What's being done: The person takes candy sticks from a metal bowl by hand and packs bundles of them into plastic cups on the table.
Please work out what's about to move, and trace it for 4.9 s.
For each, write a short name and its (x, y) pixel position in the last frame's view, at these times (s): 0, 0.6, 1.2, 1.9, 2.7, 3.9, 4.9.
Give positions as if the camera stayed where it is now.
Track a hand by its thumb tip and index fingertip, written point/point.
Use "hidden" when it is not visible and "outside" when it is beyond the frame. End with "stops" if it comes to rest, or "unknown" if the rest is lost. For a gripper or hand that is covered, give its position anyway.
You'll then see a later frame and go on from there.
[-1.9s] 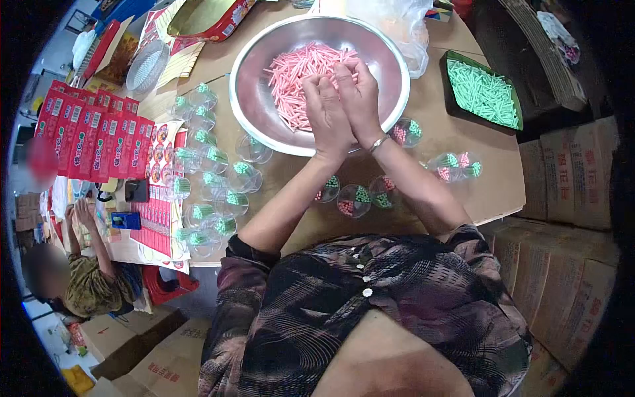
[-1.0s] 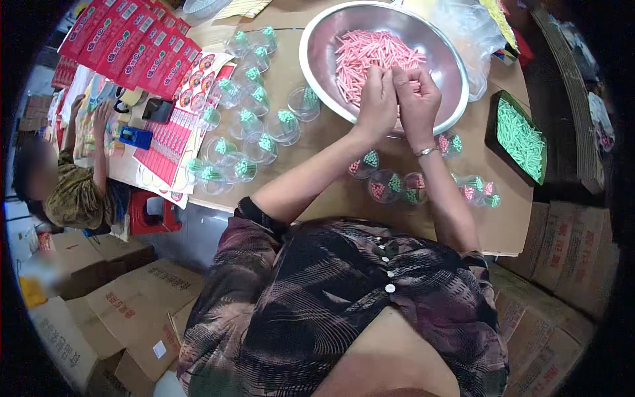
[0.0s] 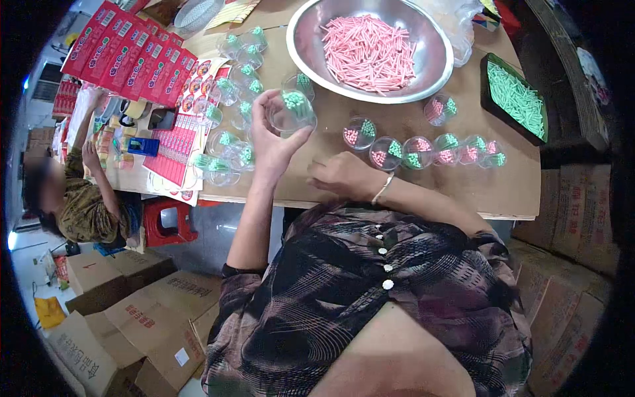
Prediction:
clear plastic cup with candy sticks: (291, 111) (368, 131) (367, 136) (357, 122) (318, 135) (324, 135) (324, 135)
bundle of pink candy sticks: (319, 174) (376, 111) (371, 109) (352, 133) (312, 140) hidden (315, 142)
left hand: (306, 130)/(279, 94) (381, 149)/(371, 107) (380, 153)/(377, 116) (372, 142)/(352, 98) (327, 152)/(310, 118) (372, 48)/(372, 40) (331, 161)/(310, 141)
right hand: (315, 173)/(321, 171) (355, 104)/(369, 107) (354, 105)/(367, 105) (411, 78)/(410, 80) (390, 87)/(396, 88) (382, 57)/(379, 60) (367, 170)/(364, 162)

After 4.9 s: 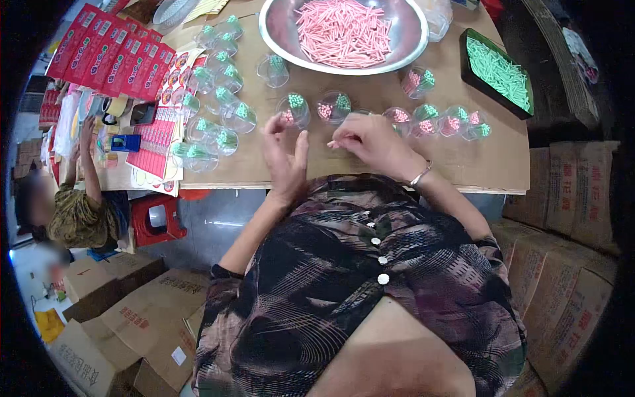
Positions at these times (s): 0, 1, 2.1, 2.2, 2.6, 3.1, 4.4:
clear plastic cup with candy sticks: (293, 111) (345, 60) (355, 71) (351, 66) (351, 76) (464, 72) (456, 84)
bundle of pink candy sticks: (288, 117) (341, 76) (357, 79) (352, 76) (346, 88) (462, 77) (451, 88)
left hand: (304, 136)/(283, 116) (368, 79)/(333, 26) (373, 86)/(350, 36) (372, 90)/(344, 39) (368, 102)/(339, 51) (335, 107)/(318, 74) (346, 37)/(331, 32)
right hand: (342, 141)/(339, 133) (372, 76)/(358, 62) (352, 88)/(353, 35) (356, 102)/(363, 31) (351, 110)/(366, 41) (455, 78)/(473, 60) (447, 69)/(448, 57)

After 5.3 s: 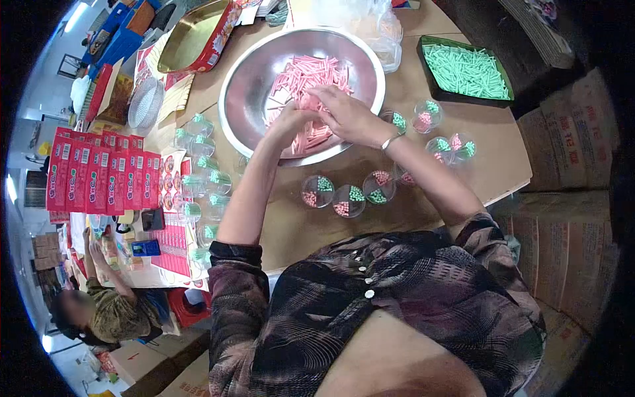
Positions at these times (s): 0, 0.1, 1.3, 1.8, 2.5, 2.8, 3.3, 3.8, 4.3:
bundle of pink candy sticks: (310, 107) (308, 117) (288, 88) (286, 87) (296, 98) (298, 100) (298, 103) (289, 126) (290, 172)
left hand: (315, 112)/(318, 111) (309, 110)/(314, 110) (297, 73)/(306, 64) (287, 78)/(294, 66) (272, 90)/(289, 81) (272, 88)/(283, 85) (279, 90)/(290, 98) (268, 119)/(279, 120) (283, 167)/(277, 166)
right hand: (318, 122)/(308, 97) (318, 123)/(312, 89) (305, 72)/(294, 83) (297, 75)/(288, 84) (296, 85)/(293, 88) (296, 88)/(296, 88) (297, 96)/(301, 98) (281, 114)/(289, 124) (280, 160)/(287, 172)

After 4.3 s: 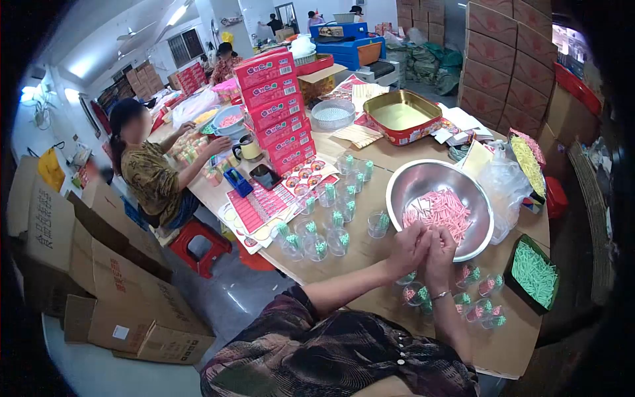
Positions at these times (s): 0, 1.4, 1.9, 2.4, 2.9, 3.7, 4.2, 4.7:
clear plastic cup with candy sticks: (378, 224) (378, 224) (378, 224) (378, 224) (378, 224) (378, 224) (378, 225) (373, 240)
bundle of pink candy sticks: (429, 238) (489, 270) (490, 279) (484, 291) (503, 286) (481, 241) (383, 288) (402, 277)
left hand: (428, 233)/(423, 230) (320, 53)/(320, 40) (281, 68)/(277, 54) (218, 158)/(213, 136) (185, 181)/(184, 160) (144, 250)/(142, 232) (389, 234)/(362, 216) (383, 252)/(369, 227)
right hand: (432, 228)/(428, 236) (492, 221)/(499, 214) (490, 225)/(501, 221) (443, 255)/(454, 252) (467, 214)/(477, 213) (454, 227)/(463, 227) (379, 291)/(384, 290) (368, 290)/(371, 289)

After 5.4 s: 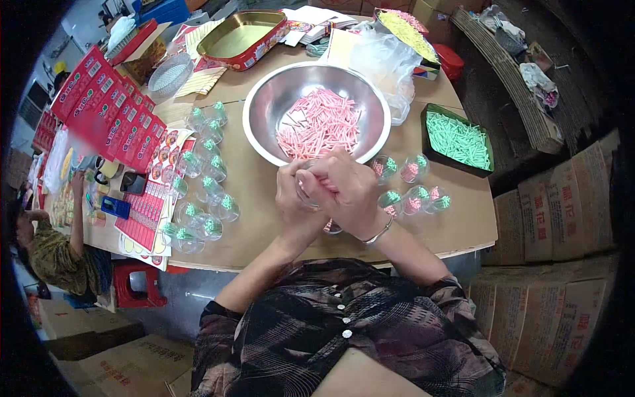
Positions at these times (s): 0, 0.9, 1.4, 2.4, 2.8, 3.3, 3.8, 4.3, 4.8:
clear plastic cup with candy sticks: (312, 187) (327, 167) (316, 137) (314, 133) (315, 137) (311, 137) (309, 140) (305, 140) (302, 141)
bundle of pink candy sticks: (323, 183) (321, 148) (320, 130) (306, 139) (311, 144) (314, 143) (309, 145) (300, 148) (295, 148)
left hand: (332, 187)/(307, 159) (333, 172)/(316, 144) (339, 139)/(323, 117) (329, 138)/(305, 109) (324, 141)/(307, 112) (319, 140)/(309, 113) (319, 147)/(303, 116) (321, 145)/(296, 116) (321, 147)/(293, 117)
right hand: (304, 177)/(312, 173) (318, 181)/(321, 180) (314, 112)/(313, 100) (331, 88)/(329, 83) (316, 116)/(312, 112) (317, 120)/(317, 113) (317, 136)/(301, 125) (325, 127)/(316, 118) (300, 135)/(293, 121)

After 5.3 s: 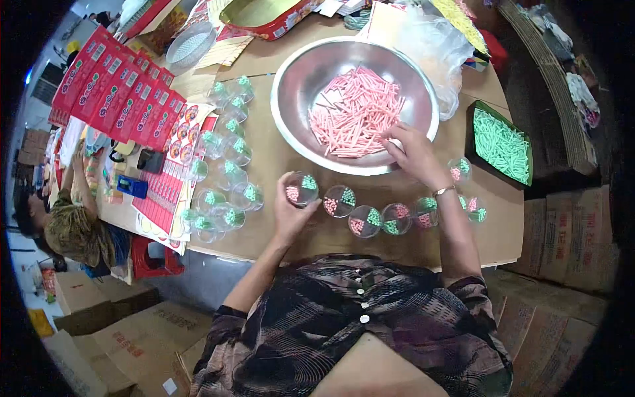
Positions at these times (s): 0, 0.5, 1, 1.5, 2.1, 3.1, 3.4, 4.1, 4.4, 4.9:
bundle of pink candy sticks: hidden hidden (348, 136) (369, 128) (363, 108) (364, 108) (370, 110) (365, 109) (361, 115) (357, 121)
left hand: (317, 201)/(291, 171) (331, 151)/(323, 127) (346, 144)/(342, 132) (367, 141)/(367, 135) (378, 132)/(359, 87) (346, 93)/(363, 100) (376, 109)/(373, 107) (350, 95)/(358, 104) (348, 100)/(354, 108) (340, 112)/(357, 95)
right hand: (388, 144)/(387, 138) (395, 132)/(390, 128) (395, 132)/(389, 128) (380, 114)/(377, 118) (356, 102)/(369, 113) (377, 91)/(376, 97) (382, 87)/(381, 97) (370, 95)/(365, 106) (364, 97)/(360, 110) (344, 107)/(349, 126)

